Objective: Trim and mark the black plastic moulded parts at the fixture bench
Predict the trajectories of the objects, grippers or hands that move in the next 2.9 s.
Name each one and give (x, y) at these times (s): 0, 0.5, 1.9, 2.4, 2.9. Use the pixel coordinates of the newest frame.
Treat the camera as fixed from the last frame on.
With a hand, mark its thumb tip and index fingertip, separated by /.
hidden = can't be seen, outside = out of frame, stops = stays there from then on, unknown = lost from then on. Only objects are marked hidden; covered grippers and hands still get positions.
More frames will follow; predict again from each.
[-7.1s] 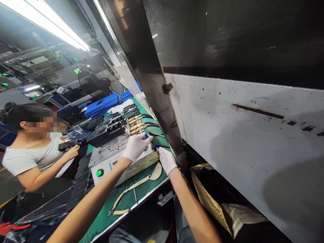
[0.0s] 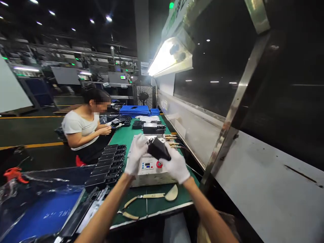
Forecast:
black plastic moulded housing: (158, 148) (153, 141) stops
left hand: (151, 144)/(149, 137) (148, 132)/(151, 133) (151, 120)/(151, 121) (152, 119)/(150, 120) (152, 122)/(150, 121)
right hand: (159, 159)/(162, 142) (154, 143)/(152, 132) (153, 115)/(156, 120) (154, 120)/(157, 118) unknown

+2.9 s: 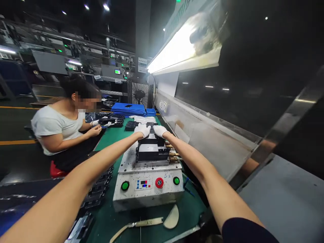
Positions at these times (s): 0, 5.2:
beige-handled cutting pliers: (118, 234) outside
left hand: (150, 127)/(147, 126) outside

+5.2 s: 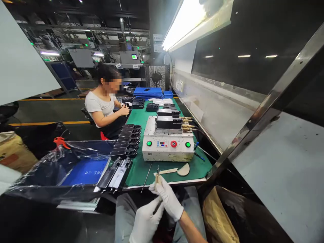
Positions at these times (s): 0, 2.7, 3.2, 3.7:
beige-handled cutting pliers: (157, 178) (180, 114) (174, 117) (172, 117)
right hand: (157, 182)/(153, 174) (178, 116)/(183, 116) (170, 118)/(174, 117) (169, 117)/(175, 118)

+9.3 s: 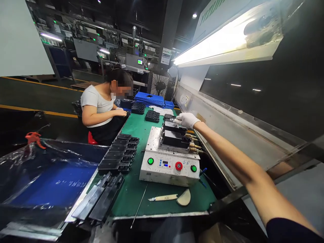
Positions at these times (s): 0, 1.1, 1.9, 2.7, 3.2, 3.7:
beige-handled cutting pliers: (177, 121) (143, 202) stops
beige half-round pad: (184, 198) (190, 215) (163, 131) (159, 129) (179, 134) (160, 130)
right hand: (174, 121)/(178, 122) (187, 217)/(183, 207) (170, 132)/(169, 131) (169, 131)/(168, 131) (176, 131)/(174, 132) (161, 130)/(161, 132)

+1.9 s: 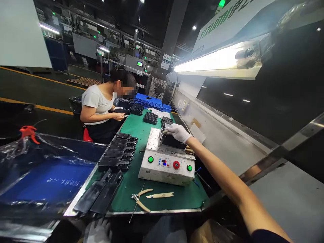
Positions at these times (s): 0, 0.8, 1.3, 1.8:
beige half-round pad: (165, 132) (161, 130) (179, 135) (162, 131)
right hand: (171, 133)/(170, 133) (170, 133)/(168, 133) (176, 133)/(174, 133) (162, 131)/(162, 133)

